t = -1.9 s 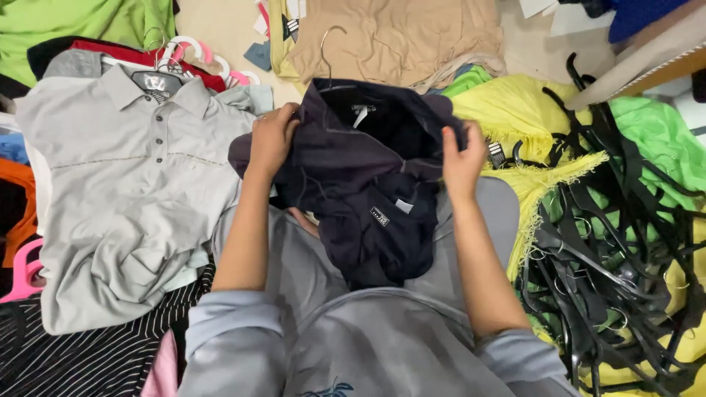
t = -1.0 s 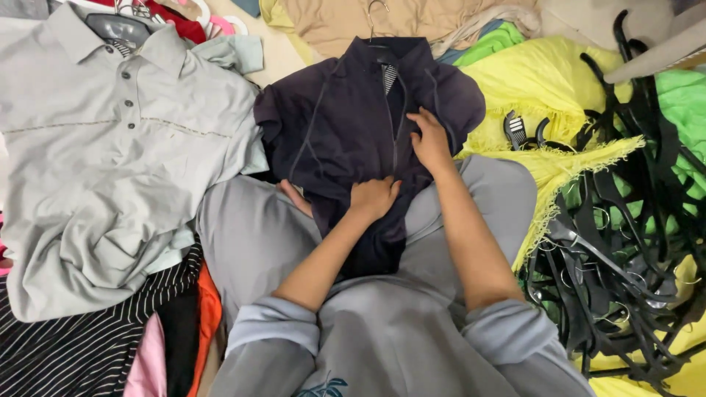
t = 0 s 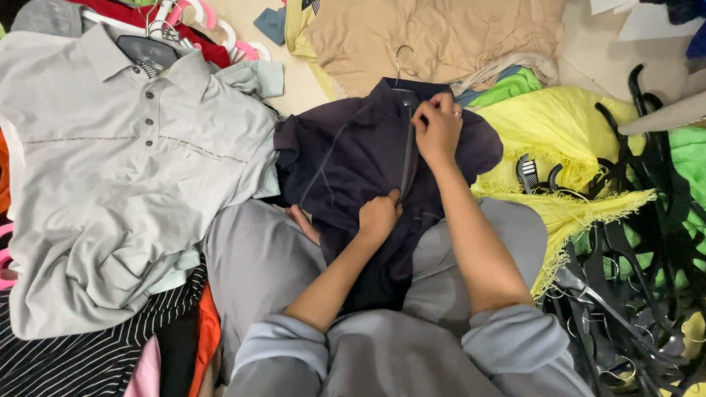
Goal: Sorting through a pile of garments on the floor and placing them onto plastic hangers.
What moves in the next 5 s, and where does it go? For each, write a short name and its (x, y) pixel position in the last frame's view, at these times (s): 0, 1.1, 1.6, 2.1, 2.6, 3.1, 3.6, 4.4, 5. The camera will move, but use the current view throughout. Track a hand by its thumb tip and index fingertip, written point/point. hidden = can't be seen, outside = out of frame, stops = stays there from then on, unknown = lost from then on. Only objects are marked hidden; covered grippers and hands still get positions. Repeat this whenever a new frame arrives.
dark navy half-zip top: (370, 171) (239, 142) (140, 129) (146, 119) (137, 135) (134, 206) (135, 196) stops
black hanger with metal hook: (404, 97) (236, 30) (81, 31) hidden hidden hidden (87, 58) stops
left hand: (398, 208)/(395, 200) (147, 117)/(57, 109) (114, 133)/(62, 113) (119, 153)/(93, 131) (83, 172)/(93, 169) outside (102, 124)/(77, 99) (226, 114)/(214, 83) (334, 126)/(338, 126)
right hand: (414, 120)/(419, 122) (330, 54)/(298, 24) (159, 49)/(135, 14) (232, 187)/(213, 146) (195, 227)/(183, 220) (88, 289)/(66, 297) (157, 131)/(143, 102) (331, 180)/(313, 155) (379, 182)/(379, 151)

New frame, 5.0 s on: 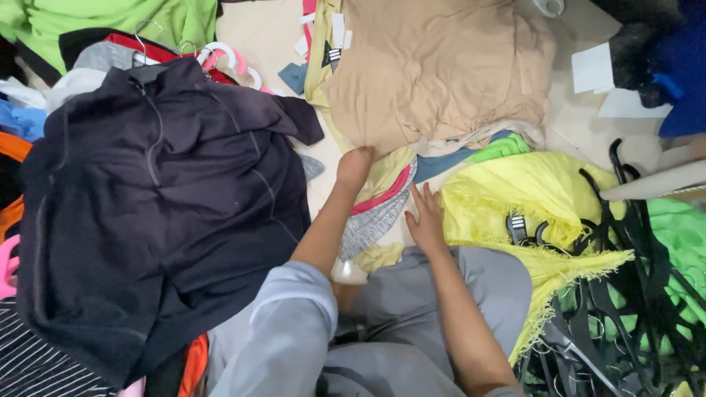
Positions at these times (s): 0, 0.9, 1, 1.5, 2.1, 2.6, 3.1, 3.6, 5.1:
tan shirt: (441, 72) (424, 145) (417, 145) (435, 150) (402, 220) (376, 235) (392, 221) (403, 234) (403, 234)
left hand: (365, 155)/(369, 156) (360, 201)/(352, 199) (346, 208)/(340, 191) (348, 267)/(372, 256) (254, 245)/(273, 249) (293, 177)/(297, 149) (386, 241)/(384, 217) (407, 256)/(407, 230) (555, 347)/(572, 329)
right hand: (406, 214)/(409, 184) (376, 289)/(355, 269) (355, 296)/(340, 277) (351, 195)/(321, 173) (371, 259)/(377, 258) (502, 229)/(508, 226) (405, 250)/(411, 221) (462, 265)/(479, 241) (570, 359)/(587, 336)

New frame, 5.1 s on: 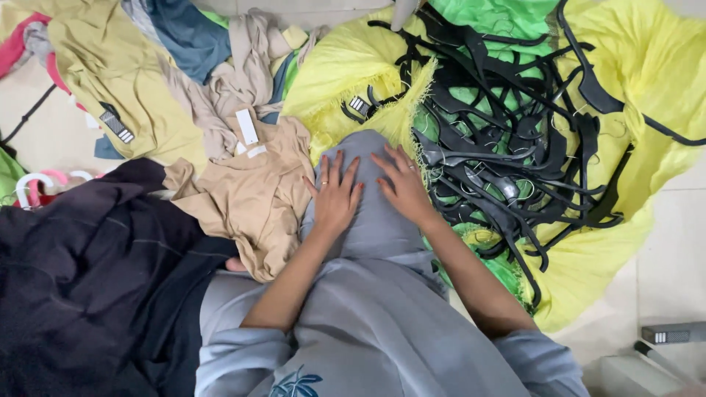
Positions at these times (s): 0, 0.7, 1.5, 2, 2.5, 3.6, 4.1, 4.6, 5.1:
tan shirt: (252, 198) (252, 198) (252, 198) (252, 198) (252, 198) (265, 203) (255, 212) (238, 215) (230, 211)
black plastic hanger: hidden (472, 54) (498, 53) (462, 134) (343, 146) (293, 125) (277, 133) (228, 148) (197, 156)
left hand: (359, 183)/(359, 161) (418, 158)/(422, 133) (418, 151)/(424, 127) (355, 126)/(344, 113) (247, 172)/(251, 164) (207, 174)/(209, 168) (200, 178)/(200, 170) (196, 171)/(198, 163) (174, 188)/(171, 175)
right hand: (380, 180)/(369, 156) (486, 103)/(492, 78) (533, 113)/(535, 103) (515, 192)/(511, 177) (411, 168)/(404, 158) (354, 130)/(338, 124) (341, 134)/(323, 127) (291, 139)/(279, 133) (258, 171)/(258, 166)

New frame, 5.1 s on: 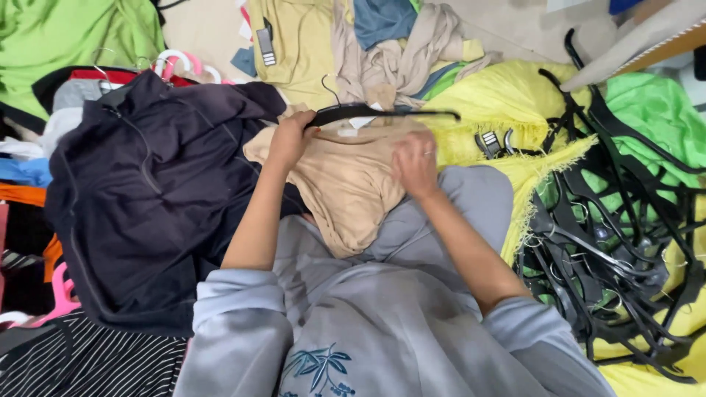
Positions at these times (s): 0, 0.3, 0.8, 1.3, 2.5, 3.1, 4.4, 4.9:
tan shirt: (353, 176) (345, 185) (355, 177) (370, 173) (357, 175) (273, 162) (144, 142) (92, 245)
black plastic hanger: (347, 110) (344, 105) (351, 120) (379, 116) (355, 116) (189, 93) hidden hidden
left hand: (315, 129)/(318, 116) (313, 127)/(313, 114) (312, 132)/(318, 122) (336, 127)/(342, 118) (323, 128)/(331, 110) (153, 162)/(141, 137) (215, 178)/(216, 171) outside
right hand: (393, 153)/(397, 149) (379, 177)/(371, 154) (453, 143)/(447, 137) (486, 124)/(480, 122) (404, 126)/(393, 113) (277, 66)/(259, 59) (296, 153)/(290, 147) (170, 359)/(134, 341)

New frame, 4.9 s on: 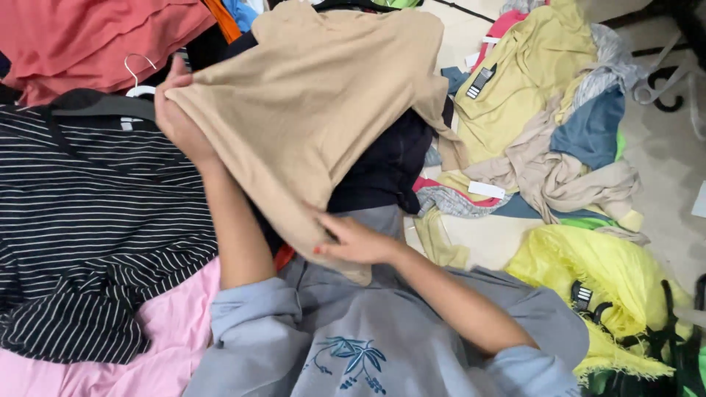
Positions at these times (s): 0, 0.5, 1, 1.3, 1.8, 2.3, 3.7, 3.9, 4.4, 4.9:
light greige garment with straps: (552, 171) (552, 171) (552, 171) (552, 171) (566, 195) (538, 214) (457, 235) (476, 220) (517, 229) (533, 236)
left hand: (202, 97)/(199, 79) (311, 114)/(302, 96) (331, 115)/(323, 93) (453, 186)/(460, 165) (466, 245)/(478, 229) (521, 210)/(511, 212) (485, 217)/(493, 221) (484, 172)/(500, 167) (586, 264)/(586, 221) (523, 177)/(532, 176)
right hand: (320, 250)/(306, 212) (355, 185)/(352, 164) (405, 194)/(404, 170) (509, 223)/(524, 204) (572, 208)/(597, 206) (525, 279)/(520, 256) (510, 260)/(524, 246) (599, 293)/(612, 290) (645, 262)/(645, 241) outside

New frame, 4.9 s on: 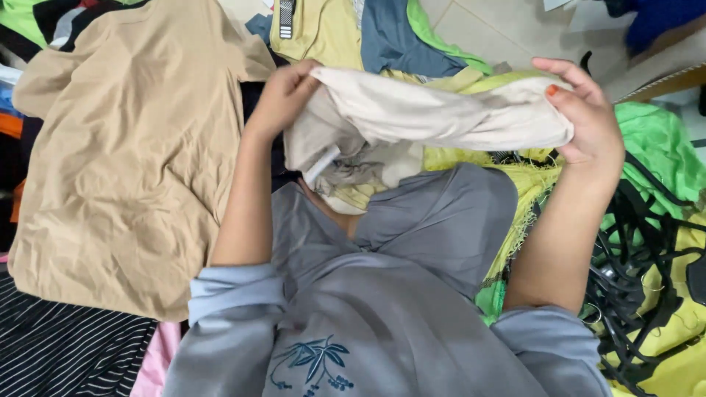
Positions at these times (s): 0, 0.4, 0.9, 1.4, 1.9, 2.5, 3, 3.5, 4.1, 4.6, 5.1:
light greige garment with straps: (403, 116) (385, 98) (388, 106) (385, 104) (353, 120) (356, 124) (355, 145) (338, 125) (333, 103) (348, 101) (352, 89)
left hand: (316, 82)/(325, 75) (369, 137)/(372, 123) (359, 142)/(363, 140) (352, 138)/(353, 123) (277, 111)/(269, 96) (292, 173)/(285, 171) (325, 134)/(332, 124) (330, 107)/(329, 94) (306, 106)/(289, 78) (257, 19)/(257, 25) (343, 169)/(343, 136)
right hand: (551, 98)/(542, 63) (437, 131)/(442, 113) (410, 135)/(409, 120) (580, 88)/(589, 71) (442, 111)/(444, 86) (426, 142)/(432, 132) (419, 207)/(433, 209) (391, 142)/(395, 123) (392, 107)/(399, 84) (458, 61)/(452, 59) (380, 169)/(362, 140)

